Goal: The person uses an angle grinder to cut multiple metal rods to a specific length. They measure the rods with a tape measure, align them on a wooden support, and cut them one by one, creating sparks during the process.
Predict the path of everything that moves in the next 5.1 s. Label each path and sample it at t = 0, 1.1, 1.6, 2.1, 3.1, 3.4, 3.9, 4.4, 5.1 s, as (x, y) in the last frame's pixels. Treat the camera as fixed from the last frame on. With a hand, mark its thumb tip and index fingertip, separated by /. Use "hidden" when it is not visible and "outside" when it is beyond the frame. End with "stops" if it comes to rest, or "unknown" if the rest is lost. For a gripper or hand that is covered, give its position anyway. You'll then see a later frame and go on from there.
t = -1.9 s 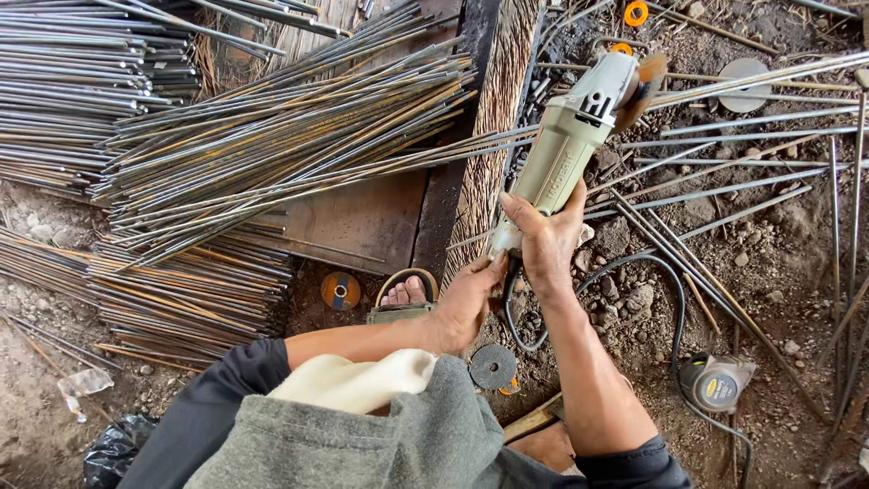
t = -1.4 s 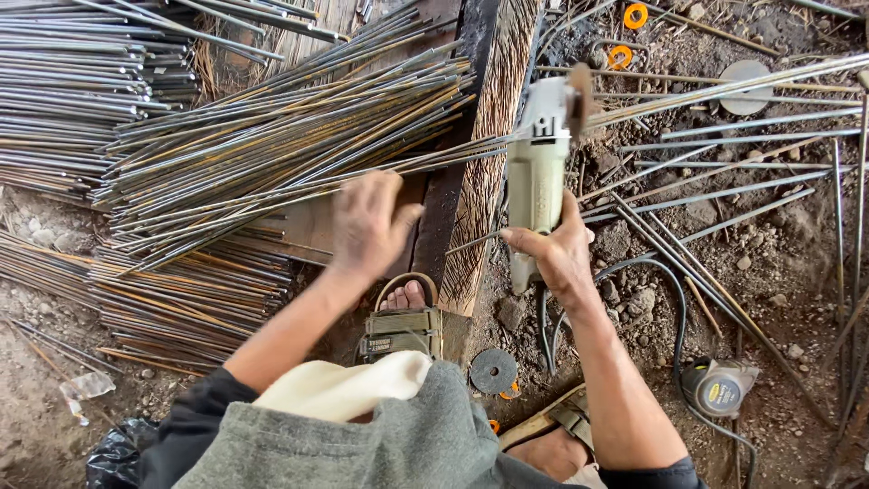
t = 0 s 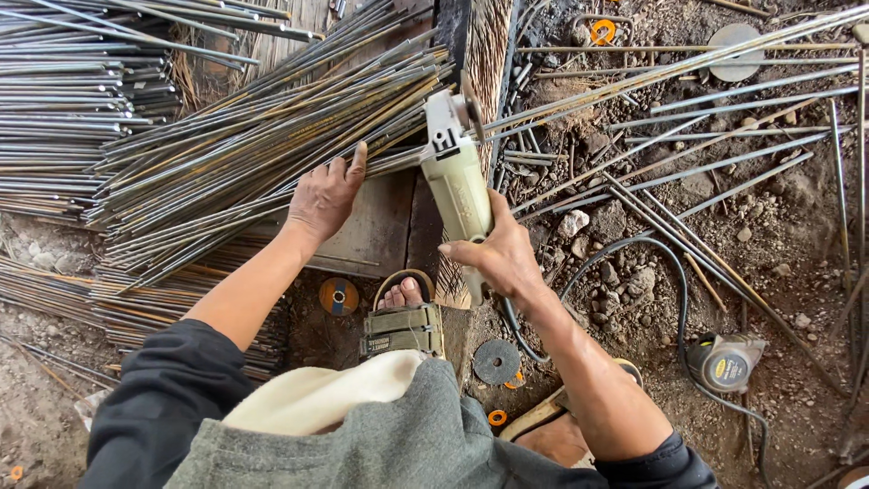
pale green angle grinder: (458, 179) (498, 133) (505, 135) (494, 137) (538, 128) (565, 126) (545, 137) (457, 178) (461, 181)
bundle of thin metal rods: (356, 174) (349, 191) (371, 184) (362, 191) (364, 186) (362, 184) (362, 181) (342, 186) (334, 185)
left hand: (346, 179)/(362, 146) (420, 186)/(398, 156) (266, 225)/(267, 223) (271, 221)/(275, 223) (242, 221)/(258, 217) (237, 214)/(257, 206) (160, 236)/(184, 227) (175, 227)/(188, 211) (159, 237)/(186, 225)
right hand: (441, 254)/(482, 197) (473, 205)/(501, 147) (479, 204)/(511, 145) (468, 204)/(494, 149) (505, 202)/(531, 152) (518, 184)/(557, 151) (506, 201)/(549, 156) (430, 241)/(479, 189) (435, 241)/(481, 190)

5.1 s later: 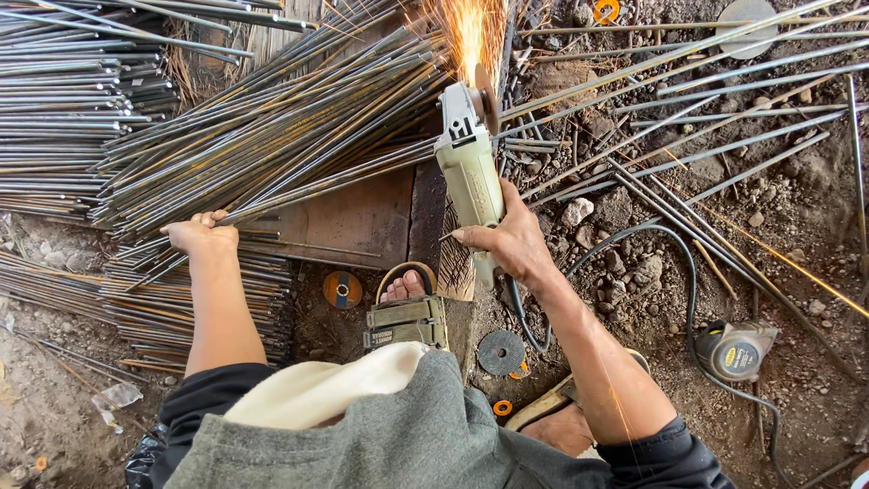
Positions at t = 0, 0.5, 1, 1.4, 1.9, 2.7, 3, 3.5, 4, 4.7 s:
left hand: (168, 236)/(194, 223) (376, 201)/(337, 156) (382, 176)/(375, 169) (407, 165)/(378, 169) (398, 156)/(376, 176) stops

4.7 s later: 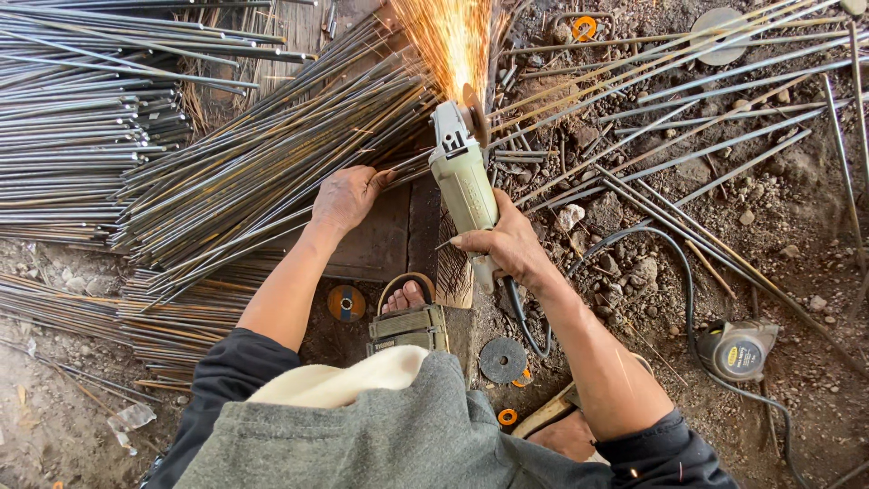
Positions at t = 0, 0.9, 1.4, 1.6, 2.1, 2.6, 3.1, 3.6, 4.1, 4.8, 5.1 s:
pale green angle grinder: (463, 182) (468, 193) (469, 196) (465, 193) (466, 193) (465, 194) (465, 197) (491, 187) (505, 165) (568, 126) (591, 129)
bundle of thin metal rods: (346, 194) (344, 195) (343, 197) (343, 196) (343, 197) (343, 198) (340, 202) (321, 206) (306, 197) stops
left hand: (392, 172)/(372, 193) (392, 171)/(373, 193) (391, 171)/(374, 194) (391, 171)/(373, 195) (390, 170)/(372, 194) (390, 168)/(371, 197) (392, 175)/(374, 194) (363, 185)/(330, 184) (353, 183)/(333, 188) (525, 257)/(516, 194) (522, 254)/(523, 214)
right hand: (442, 247)/(480, 193) (442, 257)/(481, 203) (449, 259)/(487, 204) (443, 256)/(482, 201) (447, 255)/(481, 202) (444, 255)/(478, 205) (441, 259)/(481, 203) (469, 250)/(507, 195) (477, 229)/(517, 179) (495, 178)/(573, 143) (523, 180)/(600, 140)

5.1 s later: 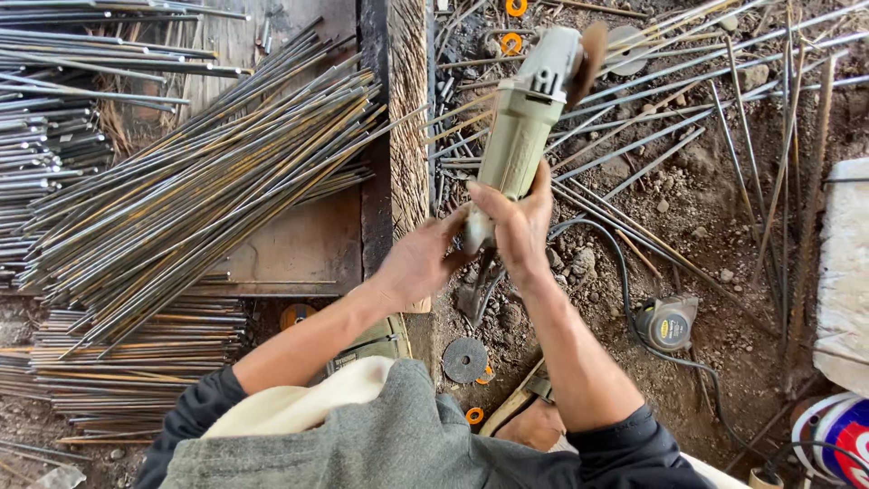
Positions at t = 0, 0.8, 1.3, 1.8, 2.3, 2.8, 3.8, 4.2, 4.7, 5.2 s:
pale green angle grinder: (523, 136) (675, 164) stops
tape measure: (668, 325) (668, 325) (668, 325) (668, 325) (657, 318) (522, 273) (592, 285) (506, 256) (508, 244) (588, 258)
single thin metal rod: hidden hidden hidden (220, 162) (299, 160) (418, 201) (307, 158) (363, 146) (344, 152) (266, 145)
left hand: (472, 256)/(470, 218) (281, 212)/(268, 201) (268, 196)/(265, 196) (193, 94)/(223, 108) (238, 113)/(280, 128) (419, 178)/(440, 200) (292, 139)/(309, 132) (370, 137)/(380, 138) (333, 124)/(350, 126) (225, 111)/(230, 106)
right hand: (467, 185)/(533, 145) (624, 203)/(702, 184) (626, 195)/(701, 183) (770, 209)/(795, 213) (629, 326)/(677, 300) (553, 310)/(567, 222) (630, 303)/(592, 248) (543, 269)/(506, 205) (542, 263)/(509, 197) (607, 292)/(556, 232)

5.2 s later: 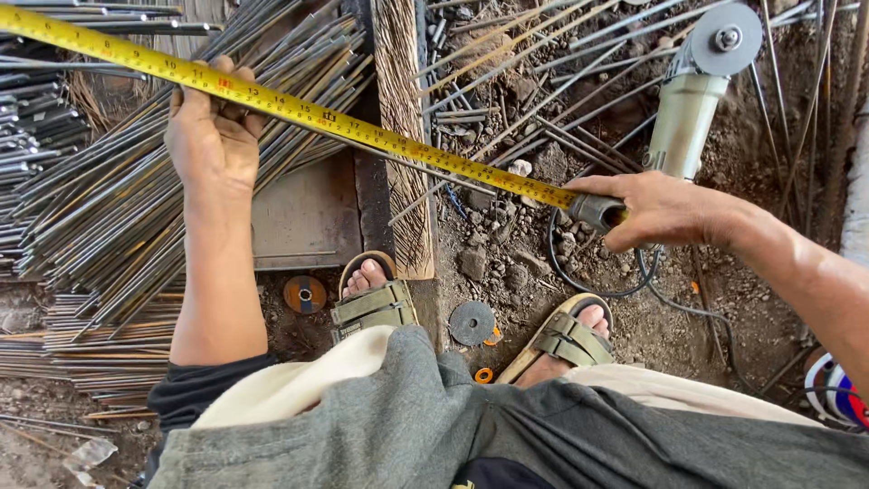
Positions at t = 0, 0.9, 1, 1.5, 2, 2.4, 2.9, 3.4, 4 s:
tape measure: (599, 211) (671, 191) (726, 175) (688, 263) (655, 257) stops
single thin metal rod: (244, 106) (225, 88) (221, 62) hidden hidden hidden hidden hidden hidden
bundle of long metal rods: (543, 30) (543, 30) (543, 30) (543, 30) (543, 30) outside outside outside outside
left hand: (194, 70)/(199, 63) (133, 8)/(166, 5) outside (406, 61)/(420, 56) (512, 115)/(518, 115) (446, 32)/(432, 59) (482, 78)/(473, 90) (496, 87)/(491, 92) (494, 80)/(485, 98)
right hand: (618, 246)/(563, 185) (653, 232)/(684, 124) (701, 207)/(761, 115) (675, 241)/(729, 244) (542, 46)/(537, 60) outside/(556, 7) (583, 1)/outside (600, 6)/outside outside

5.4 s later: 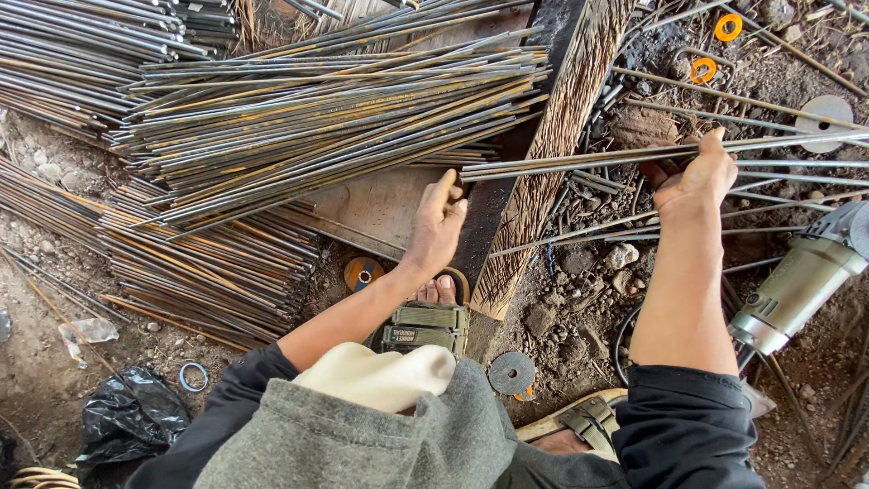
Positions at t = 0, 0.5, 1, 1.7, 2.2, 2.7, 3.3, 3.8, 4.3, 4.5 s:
pale green angle grinder: (808, 278) (808, 278) (808, 278) (808, 278) (825, 268) (813, 277) (824, 193) (678, 184) (660, 192) (647, 185)
bundle of long metal rods: (672, 152) (728, 151) (745, 149) (619, 149) (592, 135) (579, 140) (562, 139) (540, 136) (519, 146) (502, 153)
left hand: (463, 204)/(454, 170) (543, 199)/(520, 171) (495, 189)/(471, 191) (425, 174)/(418, 176) (357, 151)/(338, 146) (359, 152)/(341, 147) (364, 149)/(341, 148) (356, 155)/(342, 148) (367, 147)/(352, 151) (382, 153)/(359, 154)
right hand: (722, 130)/(706, 142) (714, 130)/(688, 138) (739, 131)/(710, 134) (517, 190)/(511, 193) (835, 257)/(868, 279) (745, 307)/(811, 316) (760, 262)/(790, 194) (633, 245)/(672, 208) (623, 243)/(650, 195) (604, 245)/(631, 189)

